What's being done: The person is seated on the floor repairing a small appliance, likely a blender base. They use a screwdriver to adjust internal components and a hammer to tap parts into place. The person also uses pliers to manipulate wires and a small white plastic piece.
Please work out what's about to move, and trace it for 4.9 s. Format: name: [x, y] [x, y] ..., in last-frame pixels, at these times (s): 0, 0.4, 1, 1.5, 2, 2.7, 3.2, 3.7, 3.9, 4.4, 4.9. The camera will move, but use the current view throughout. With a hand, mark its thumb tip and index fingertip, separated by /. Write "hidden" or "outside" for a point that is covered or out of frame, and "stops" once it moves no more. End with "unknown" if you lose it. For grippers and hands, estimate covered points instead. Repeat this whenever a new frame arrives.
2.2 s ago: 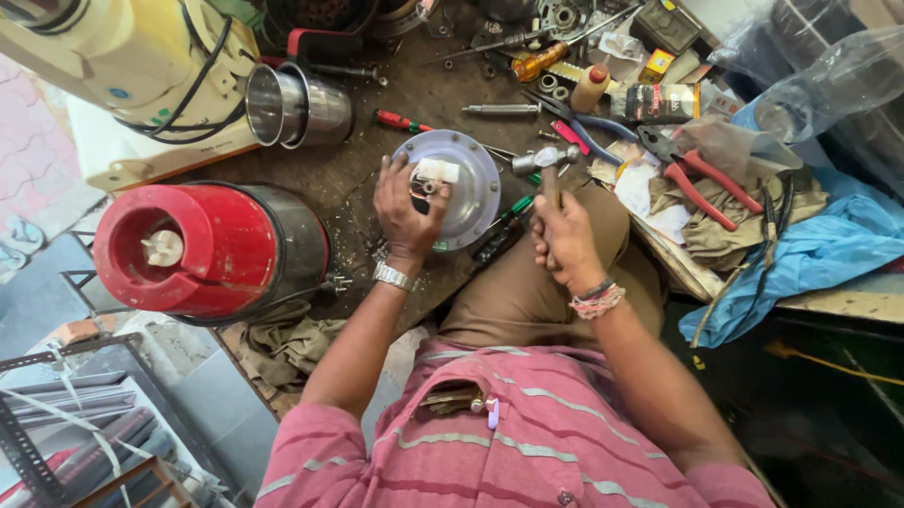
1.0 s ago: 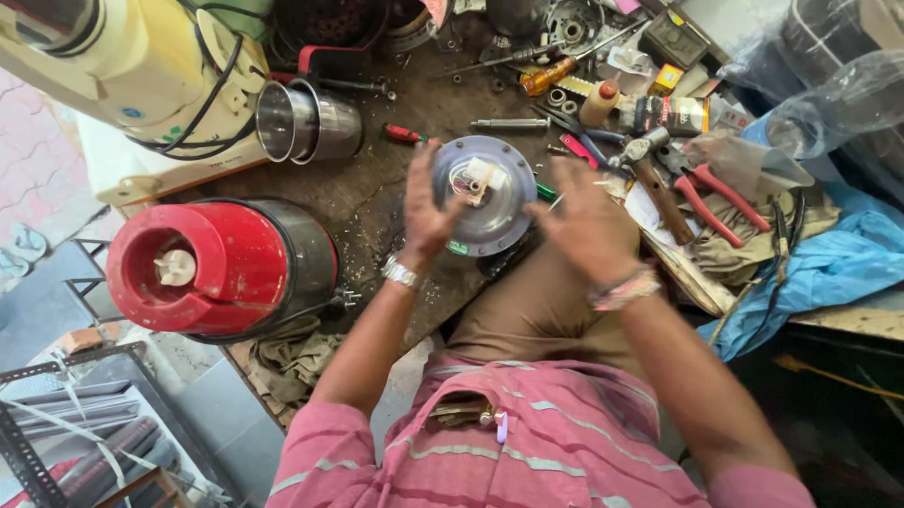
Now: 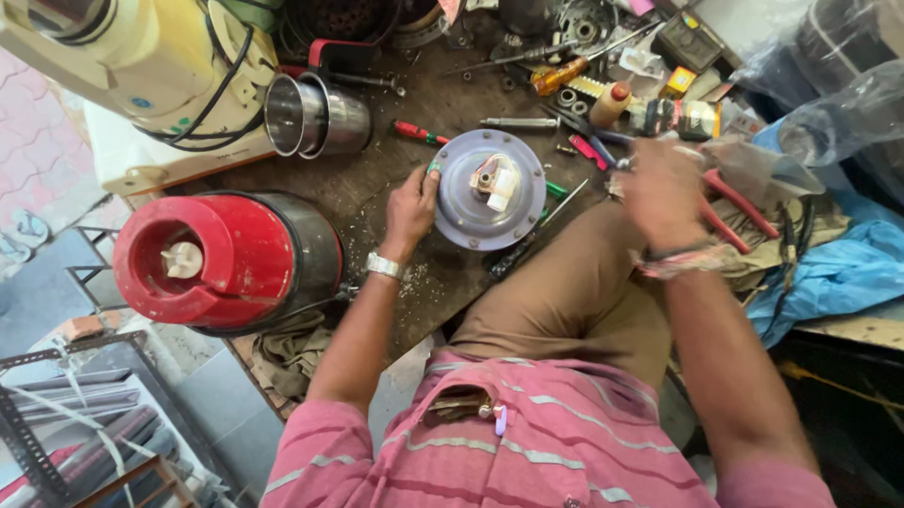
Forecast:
ball-peen hammer with wooden handle: [674, 183] [659, 175] [643, 148] [683, 165] [689, 168] [689, 168] [685, 162] [672, 149] [651, 121] [662, 170] [682, 180]
right hand: [611, 175]/[632, 140] [655, 196]/[673, 167] [635, 158]/[622, 176] [671, 196]/[676, 158] [517, 213]/[470, 178] [465, 186]/[500, 174] [672, 187]/[691, 157] [667, 159]/[679, 132] [638, 135]/[649, 116] [660, 188]/[651, 161] [447, 205]/[500, 177]

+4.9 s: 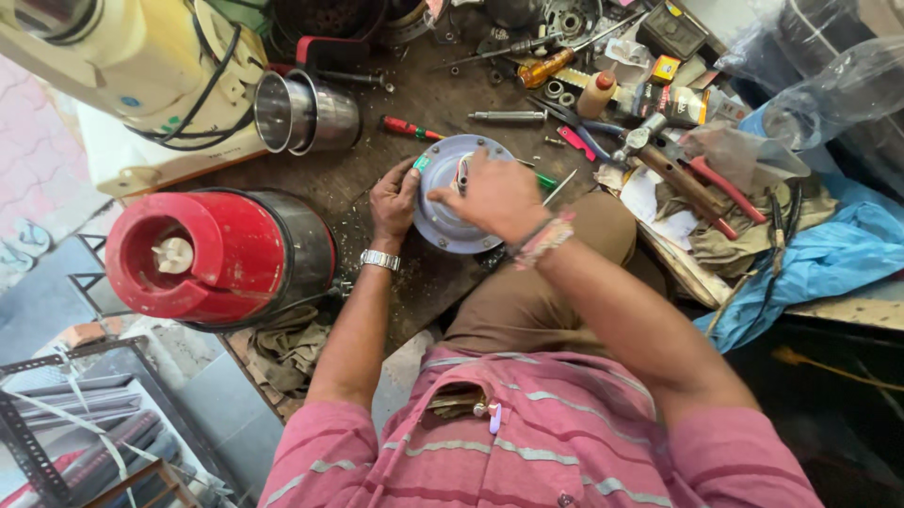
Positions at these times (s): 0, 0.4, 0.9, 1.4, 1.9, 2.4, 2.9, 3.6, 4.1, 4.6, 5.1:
ball-peen hammer with wooden handle: [671, 171] [671, 171] [671, 171] [667, 163] [533, 304] [508, 249] [681, 172] [686, 186] stops
round lavender-grey motor housing with white connector: [466, 193] [470, 194] [469, 192] [471, 194] [462, 182] [456, 173] [461, 174] [457, 189] stops
left hand: [415, 171]/[415, 160] [418, 172]/[419, 160] [417, 171]/[418, 159] [422, 170]/[420, 154] [414, 151]/[421, 150] [411, 145]/[420, 143] [413, 154]/[412, 147] [481, 189]/[451, 147] [464, 167]/[417, 133] [471, 176]/[439, 171] [453, 213]/[465, 169]
right hand: [437, 199]/[491, 169] [468, 210]/[433, 186] [550, 172]/[557, 139] [664, 177]/[675, 161] [535, 304]/[536, 285] [515, 266]/[522, 249] [669, 186]/[687, 163] [503, 185]/[507, 175] stops

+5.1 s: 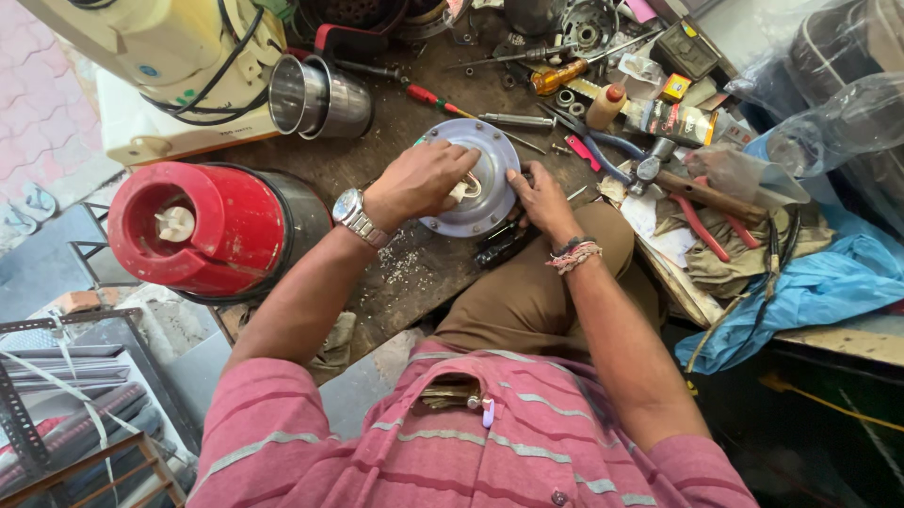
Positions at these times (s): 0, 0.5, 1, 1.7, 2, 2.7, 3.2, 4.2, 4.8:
ball-peen hammer with wooden handle: [688, 188] [688, 188] [688, 188] [688, 188] [687, 185] [561, 190] [573, 193] [638, 157] [558, 197]
round lavender-grey motor housing with white connector: [463, 178] [466, 177] [463, 175] [455, 183] [457, 187] [449, 182] [447, 188] [445, 191] [440, 200]
left hand: [459, 197]/[475, 154] [476, 186]/[482, 115] [490, 173]/[462, 134] [469, 177]/[437, 157] [468, 184]/[450, 147] [468, 170]/[438, 160] [444, 198]/[485, 145] [452, 187]/[430, 179] [447, 198]/[444, 161]
right hand: [509, 172]/[514, 172] [513, 169]/[515, 172] [511, 171]/[516, 176] [608, 179]/[620, 162] [677, 198]/[679, 169] [560, 182]/[554, 185] [570, 185]/[566, 183] [612, 159]/[597, 164] [547, 195]/[544, 191]

